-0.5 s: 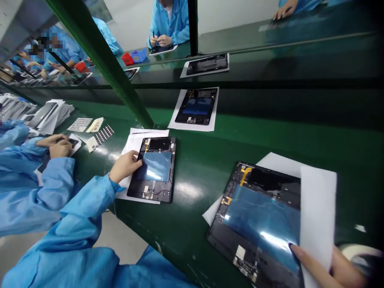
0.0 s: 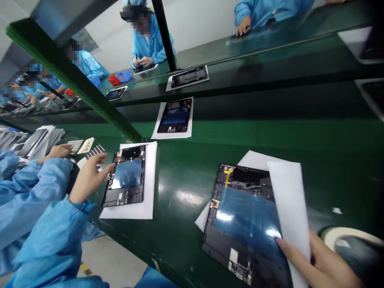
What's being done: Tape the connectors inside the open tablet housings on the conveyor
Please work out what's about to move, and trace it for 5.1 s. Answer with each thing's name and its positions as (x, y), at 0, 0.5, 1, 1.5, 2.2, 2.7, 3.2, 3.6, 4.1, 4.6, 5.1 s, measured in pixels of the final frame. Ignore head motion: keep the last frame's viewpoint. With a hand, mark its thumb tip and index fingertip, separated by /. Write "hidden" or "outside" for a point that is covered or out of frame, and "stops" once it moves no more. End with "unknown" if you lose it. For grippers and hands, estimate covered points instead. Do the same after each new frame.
open black tablet housing with blue film: (249, 224) (245, 218) (252, 215) hidden hidden hidden hidden hidden hidden hidden hidden
white liner sheet: (264, 216) (275, 208) (272, 213) (268, 243) stops
open black tablet housing with blue film: (175, 116) (171, 114) (203, 128) (282, 223) (270, 234) (274, 233) (251, 228) (239, 217) (238, 214) (243, 215) (268, 221)
white liner sheet: (174, 119) (169, 117) (204, 132) (266, 221) (243, 234) (251, 235) stops
short strip of white tape: hidden hidden hidden hidden hidden outside (283, 193) (225, 169) (222, 170) hidden hidden
left hand: (120, 163)/(114, 158) (170, 137)/(169, 130) (190, 148)/(189, 147) (240, 251)/(239, 222) (229, 226)/(223, 226) (218, 205)/(211, 195) (223, 207)/(226, 186) (225, 209)/(227, 182) (226, 208)/(227, 181) (222, 202)/(225, 174) (223, 189)/(230, 173)
right hand: (280, 240)/(275, 222) (256, 279)/(251, 247) (251, 264)/(252, 242) outside/(322, 282) outside unknown

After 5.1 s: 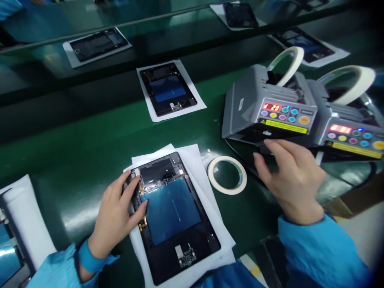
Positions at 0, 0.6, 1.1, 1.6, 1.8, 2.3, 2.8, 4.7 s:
open black tablet housing with blue film: (172, 214) (173, 216) (175, 215) (173, 216) (175, 216) (177, 214) (176, 215) outside
white liner sheet: (175, 219) (175, 219) (175, 219) (175, 219) (175, 219) (175, 219) (175, 219) (15, 282)
small piece of white tape: (267, 133) (267, 135) (231, 156) (197, 176) (184, 184) (188, 181) (186, 189) hidden
left hand: (143, 197)/(141, 178) (143, 198)/(141, 179) (145, 202)/(141, 182) (166, 205)/(159, 199) (182, 191)/(172, 192) (182, 176)/(177, 178) (178, 175)/(179, 178) (47, 257)/(29, 258)

